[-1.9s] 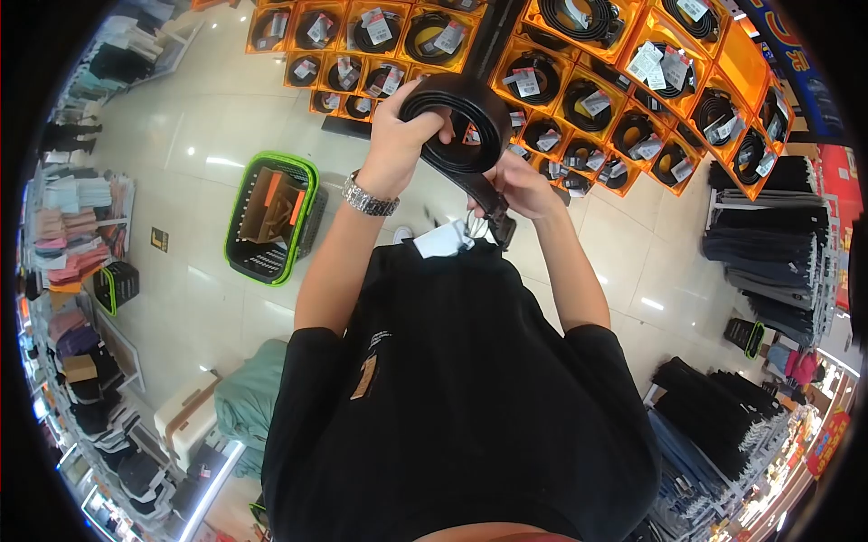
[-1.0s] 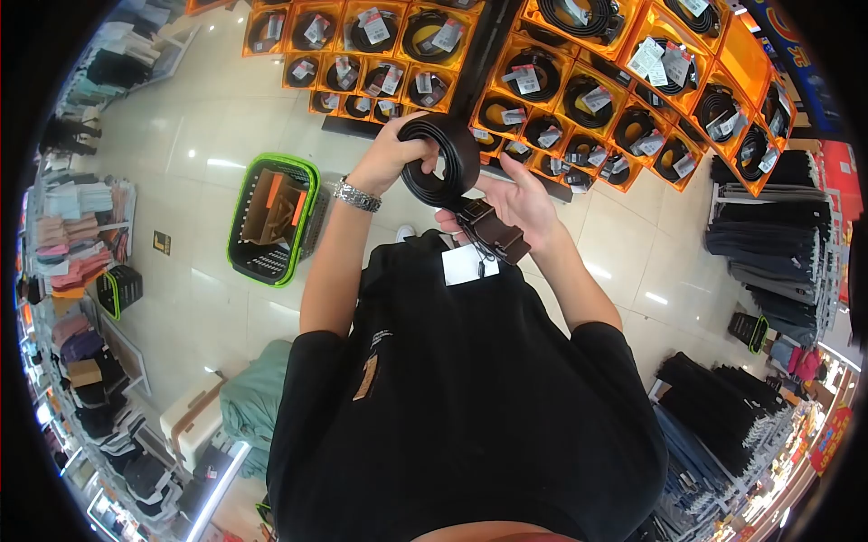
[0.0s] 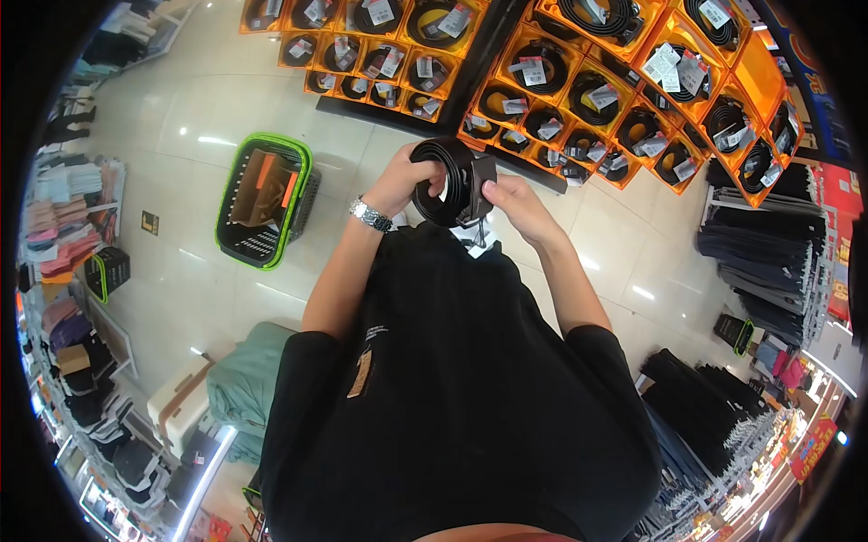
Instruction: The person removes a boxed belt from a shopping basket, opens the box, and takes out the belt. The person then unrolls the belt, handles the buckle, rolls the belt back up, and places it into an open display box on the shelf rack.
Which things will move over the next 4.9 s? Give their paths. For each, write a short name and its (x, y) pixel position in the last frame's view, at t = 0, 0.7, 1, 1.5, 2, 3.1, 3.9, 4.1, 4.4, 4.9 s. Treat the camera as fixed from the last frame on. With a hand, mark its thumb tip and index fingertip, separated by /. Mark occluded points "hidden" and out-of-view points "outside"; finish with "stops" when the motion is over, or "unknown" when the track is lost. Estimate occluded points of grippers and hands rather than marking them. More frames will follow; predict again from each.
coiled black leather belt with tags: (450, 182) (478, 164) (479, 168) (490, 136) (469, 140) (476, 185) (488, 183) (490, 200) (513, 216) (620, 215)
left hand: (441, 169)/(447, 166) (473, 158)/(472, 148) (473, 164)/(473, 146) (481, 182)/(477, 147) (416, 132)/(446, 131) (450, 137)/(467, 127) (487, 185)/(479, 134) (487, 193)/(491, 150) (491, 158)/(512, 135) (572, 197)/(591, 187)
right hand: (486, 177)/(467, 195) (541, 151)/(492, 162) (549, 162)/(491, 169) (479, 161)/(484, 150) (468, 163)/(476, 138) (488, 160)/(477, 143) (511, 173)/(504, 136) (515, 184)/(515, 155) (541, 213)/(555, 180) (628, 199)/(654, 180)

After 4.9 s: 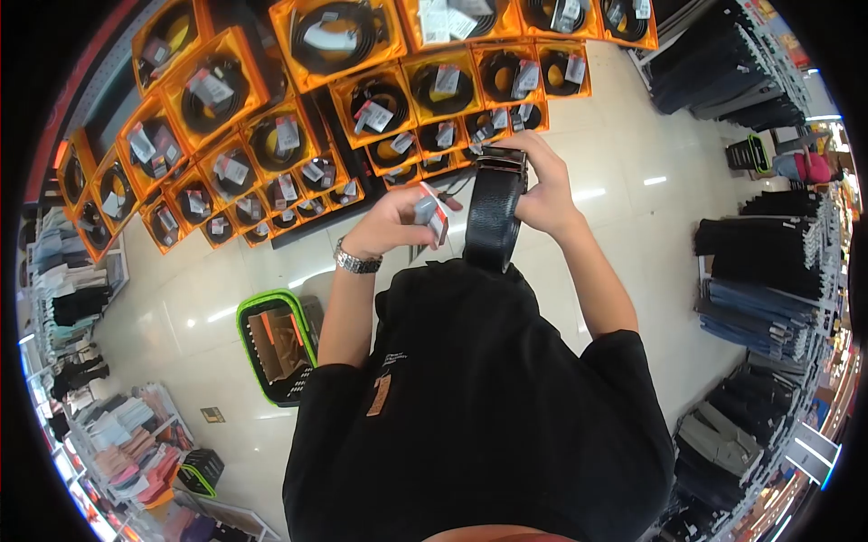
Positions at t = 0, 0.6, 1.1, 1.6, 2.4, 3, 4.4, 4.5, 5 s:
coiled black leather belt with tags: (494, 210) (633, 97) outside outside outside stops
left hand: (430, 240)/(452, 205) (550, 43)/(561, 45) outside outside outside outside outside outside outside
right hand: (492, 185)/(497, 148) (612, 73)/(619, 42) outside outside outside outside outside outside outside

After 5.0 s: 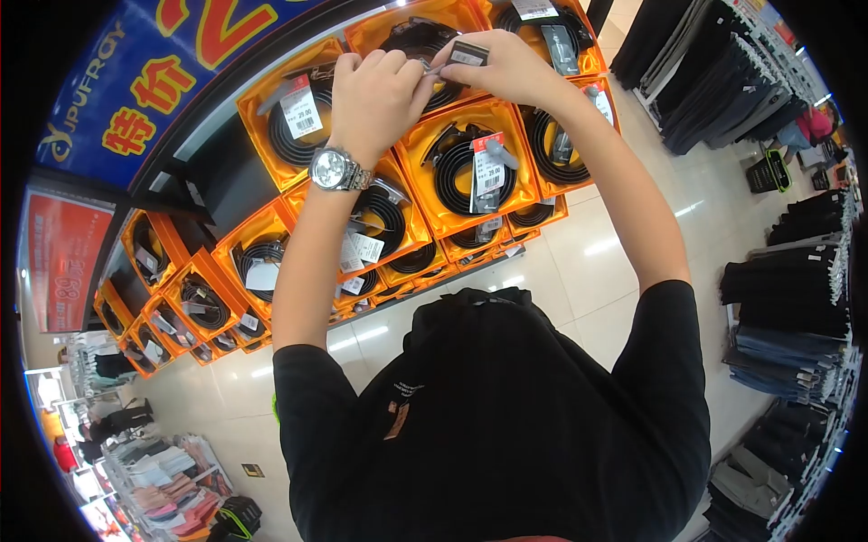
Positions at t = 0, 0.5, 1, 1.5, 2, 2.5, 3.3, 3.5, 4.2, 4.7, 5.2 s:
left hand: (429, 75)/(415, 76) (434, 84)/(420, 85) (435, 83)/(422, 88) (443, 80)/(423, 87) (449, 73)/(434, 75) (454, 89)/(437, 85) (449, 82)/(433, 90) (443, 91)/(423, 95) (430, 90)/(420, 96) (381, 227)/(374, 211) (475, 450)/(477, 449)
right hand: (443, 73)/(438, 63) (459, 58)/(469, 48) (470, 53)/(491, 41) (475, 55)/(481, 30) (482, 69)/(483, 46) (488, 68)/(490, 56) (482, 51)/(482, 40) (479, 53)/(475, 44) (525, 170)/(518, 155) (505, 311)/(502, 303) (557, 322)/(564, 321)

